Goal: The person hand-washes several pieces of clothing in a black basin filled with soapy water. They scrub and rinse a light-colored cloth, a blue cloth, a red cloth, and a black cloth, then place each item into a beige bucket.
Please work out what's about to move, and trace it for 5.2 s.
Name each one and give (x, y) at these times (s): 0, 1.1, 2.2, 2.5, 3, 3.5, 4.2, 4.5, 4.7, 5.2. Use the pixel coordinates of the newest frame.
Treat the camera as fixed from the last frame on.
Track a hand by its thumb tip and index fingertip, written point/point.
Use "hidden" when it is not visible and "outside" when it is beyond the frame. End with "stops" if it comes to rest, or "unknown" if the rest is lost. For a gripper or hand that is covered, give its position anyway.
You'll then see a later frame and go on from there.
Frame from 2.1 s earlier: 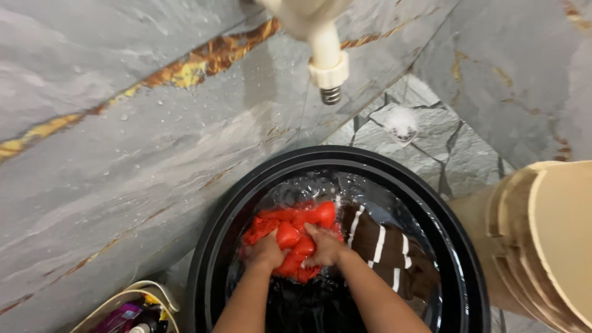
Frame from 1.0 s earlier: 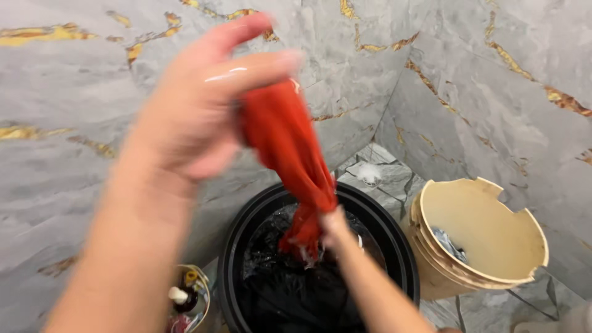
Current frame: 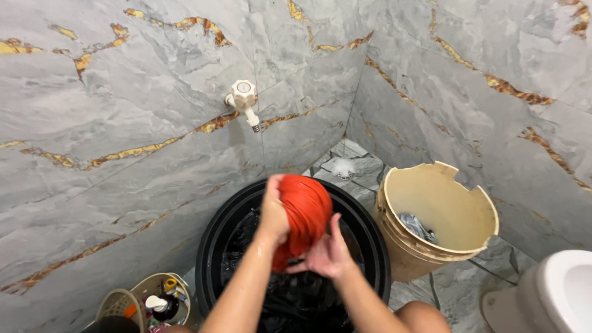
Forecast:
red cloth: (302, 215) (300, 229) (321, 214) (276, 225) (293, 221) (327, 232) (424, 180) (402, 202) stops
large black garment: (301, 298) (301, 298) (301, 298) (301, 298) (301, 298) (301, 298) (301, 298) (301, 298) (301, 298) (295, 285)
left hand: (307, 199)/(291, 178) (274, 202)/(285, 193) (315, 218)/(321, 213) (287, 191)/(289, 198) (276, 189)/(296, 201) (341, 222)/(344, 215) (278, 201)/(281, 208) (280, 210)/(283, 211) (288, 210)/(284, 206) (277, 233)/(278, 215)
right hand: (332, 219)/(298, 214) (331, 210)/(305, 207) (280, 256)/(281, 251) (284, 251)/(284, 247) (302, 215)/(313, 216) (282, 260)/(283, 256) (458, 143)/(455, 149) (395, 195)/(399, 186) (335, 242)/(339, 236) (311, 267)/(310, 258)

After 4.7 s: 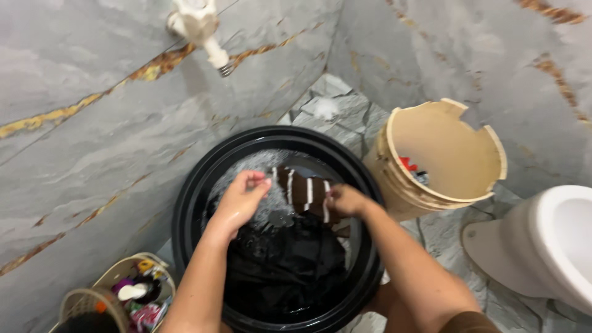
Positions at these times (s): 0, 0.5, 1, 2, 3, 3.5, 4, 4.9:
large black garment: (285, 259) (278, 264) (251, 187) (266, 219) (243, 187) (243, 208) (260, 194) (248, 206)
left hand: (268, 183)/(263, 178) (257, 211)/(256, 188) (200, 180)/(217, 168) (274, 227)/(258, 209) (221, 180)/(221, 162) (249, 191)/(255, 198) (205, 177)/(213, 191) (272, 211)/(262, 209)
right hand: (323, 210)/(326, 201) (300, 244)/(297, 233) (271, 128)/(284, 132) (280, 230)/(275, 203) (271, 209)/(269, 192) (221, 238)/(232, 219) (283, 170)/(287, 152) (277, 237)/(274, 230)

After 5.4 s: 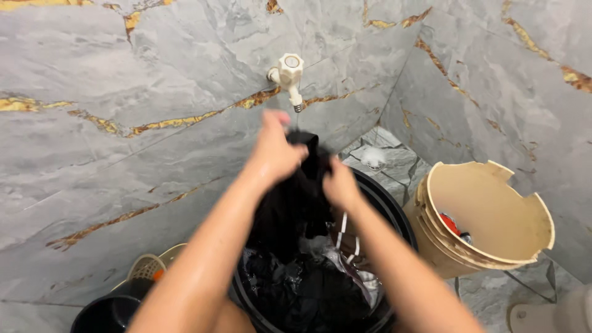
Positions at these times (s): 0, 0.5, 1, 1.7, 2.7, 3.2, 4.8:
large black garment: (291, 199) (299, 136) (288, 223) (287, 234) (292, 198) (297, 157) (298, 206)
left hand: (302, 145)/(286, 121) (278, 100)/(291, 84) (277, 237)/(270, 209) (290, 245)/(283, 234) unknown
right hand: (328, 173)/(321, 160) (340, 87)/(327, 46) (304, 235)/(305, 205) (304, 230)/(302, 230) unknown

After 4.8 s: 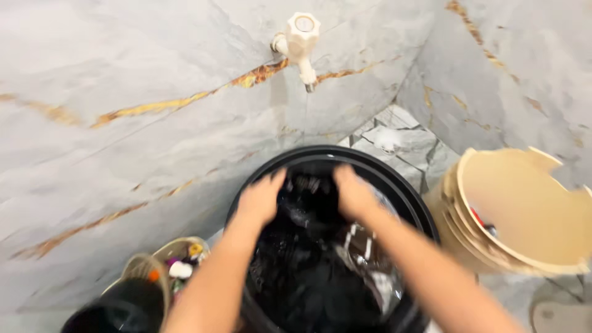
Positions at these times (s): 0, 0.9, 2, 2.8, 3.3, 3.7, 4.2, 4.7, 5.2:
large black garment: (307, 199) (316, 161) (302, 210) (295, 138) (332, 173) (355, 192) (358, 179) (360, 191) (360, 174)
left hand: (275, 195)/(284, 167) (326, 114)/(323, 81) (304, 236)/(297, 233) (169, 29)/(158, 15) (266, 192)/(319, 183) (300, 158)/(323, 164) (362, 226)/(319, 150) (331, 204)/(344, 171) (339, 196)/(327, 142)

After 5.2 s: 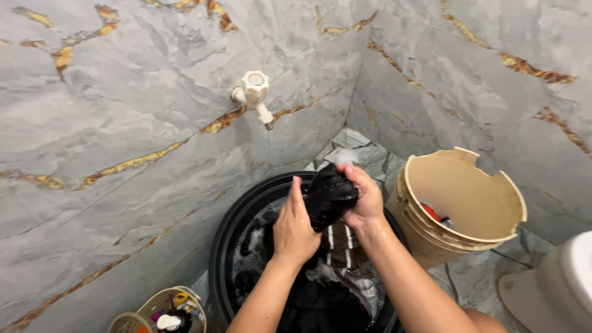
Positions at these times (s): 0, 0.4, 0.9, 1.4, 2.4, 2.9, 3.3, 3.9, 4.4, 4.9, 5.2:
large black garment: (327, 197) (322, 207) (273, 220) (318, 210) (283, 194) (297, 220) (299, 220) (306, 216) (304, 224) (330, 225) (351, 225)
left hand: (314, 220)/(294, 177) (323, 227)/(314, 202) (308, 209)/(309, 196) (305, 218)/(308, 186) (311, 199)/(295, 191) (293, 199)/(289, 197) (280, 193)/(280, 194) (303, 198)/(299, 195) (296, 195)/(301, 205) (340, 248)/(339, 234) (338, 248)/(340, 223)
right hand: (348, 170)/(342, 167) (322, 180)/(313, 178) (321, 183)/(335, 188) (333, 194)/(329, 180) (342, 219)/(334, 228) (342, 219)/(325, 215) (350, 203)/(323, 208) (349, 208)/(327, 201) (323, 227)/(325, 226) (309, 320)/(304, 308) (307, 301)/(307, 292)

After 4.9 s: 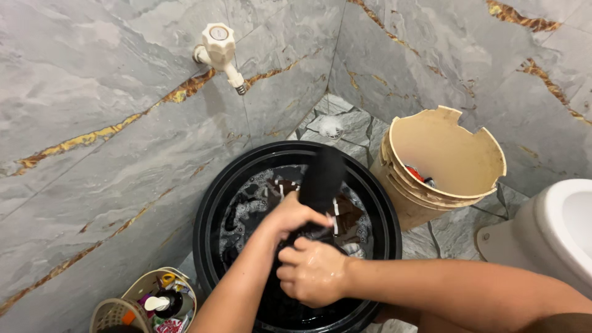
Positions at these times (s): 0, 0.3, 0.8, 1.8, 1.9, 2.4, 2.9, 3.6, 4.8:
large black garment: (316, 199) (339, 197) (297, 191) (413, 169) (413, 169) hidden hidden hidden hidden
small black garment: (296, 313) (296, 313) (296, 313) (296, 313) (296, 313) (265, 266) (212, 259) (209, 252) (225, 230)
left hand: (328, 221)/(326, 207) (325, 221)/(326, 196) (306, 188)/(280, 184) (282, 185)/(257, 168) (274, 189)/(249, 170) (265, 202)/(242, 178) (252, 244)/(249, 203) (256, 181)/(255, 178) (267, 165)/(265, 177)
right hand: (298, 296)/(293, 285) (297, 276)/(296, 267) (300, 236)/(302, 228) (415, 167)/(430, 158) (368, 192)/(368, 184) (307, 259)/(306, 245) (266, 188)/(266, 183) (287, 225)/(290, 212) (293, 184)/(296, 177)

